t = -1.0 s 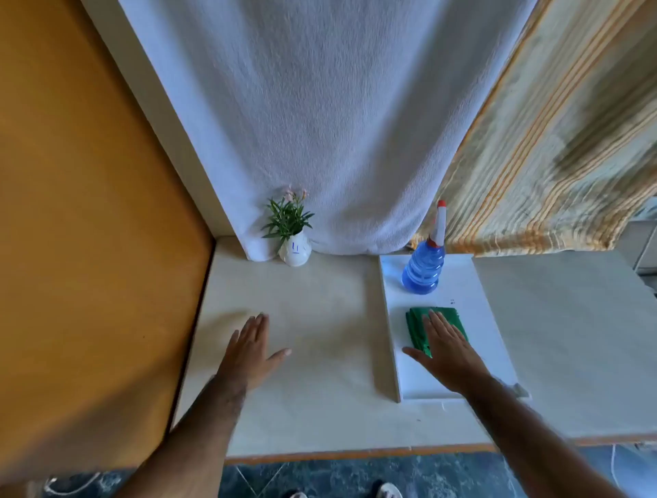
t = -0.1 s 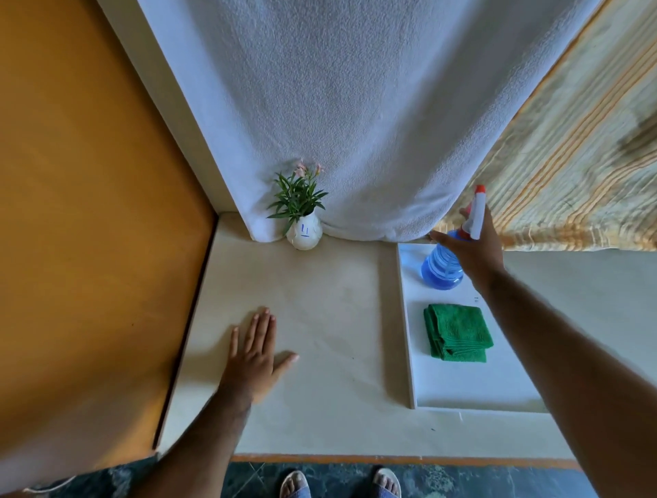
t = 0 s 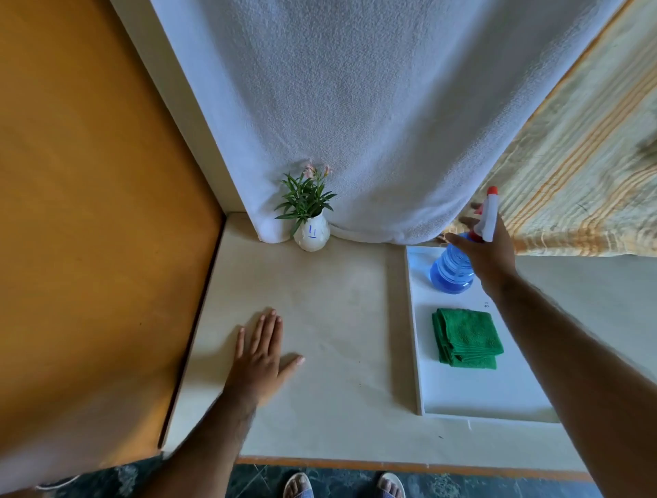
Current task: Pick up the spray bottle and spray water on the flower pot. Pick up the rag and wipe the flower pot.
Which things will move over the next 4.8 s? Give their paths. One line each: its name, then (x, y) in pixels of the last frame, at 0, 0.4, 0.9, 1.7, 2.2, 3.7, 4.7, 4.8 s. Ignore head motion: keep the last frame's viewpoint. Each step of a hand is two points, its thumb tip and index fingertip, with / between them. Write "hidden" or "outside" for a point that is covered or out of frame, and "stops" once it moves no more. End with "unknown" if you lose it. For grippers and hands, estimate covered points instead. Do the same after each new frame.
blue spray bottle: (459, 262) (459, 262) (365, 297) (349, 302) (361, 289) (470, 256) stops
folded green rag: (467, 338) (467, 338) (467, 338) (467, 338) (467, 338) (467, 338) (381, 303) (342, 289)
right hand: (445, 238)/(468, 209) (462, 231)/(468, 235) (338, 268)/(335, 254) (320, 268)/(326, 270) (343, 251)/(347, 245) (458, 285)/(500, 259) (407, 322)/(389, 290) (366, 299)/(350, 275)

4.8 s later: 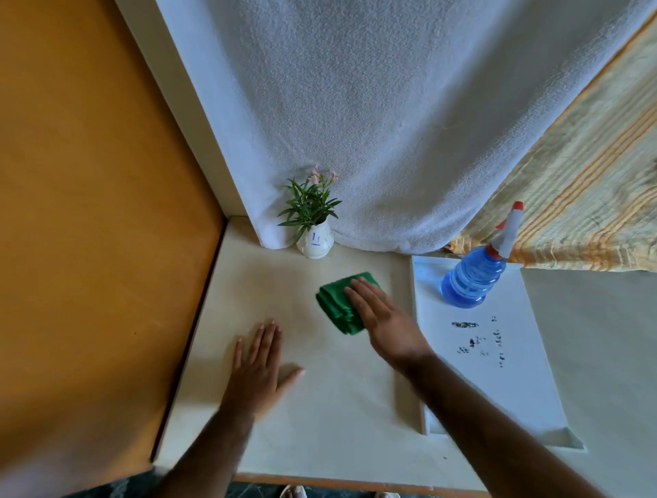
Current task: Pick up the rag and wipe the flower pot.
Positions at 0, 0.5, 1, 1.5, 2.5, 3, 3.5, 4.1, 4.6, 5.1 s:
folded green rag: (347, 302) (298, 257) (302, 258) (309, 253) (298, 261) (300, 257) (301, 257) (317, 275) (414, 305) (461, 347)
right hand: (371, 311)/(354, 286) (321, 266)/(304, 250) (326, 263)/(308, 251) (334, 260)/(315, 247) (332, 269)/(305, 250) (334, 264)/(306, 246) (331, 262)/(308, 246) (344, 282)/(321, 263) (442, 326)/(425, 293) (469, 379)/(468, 339)

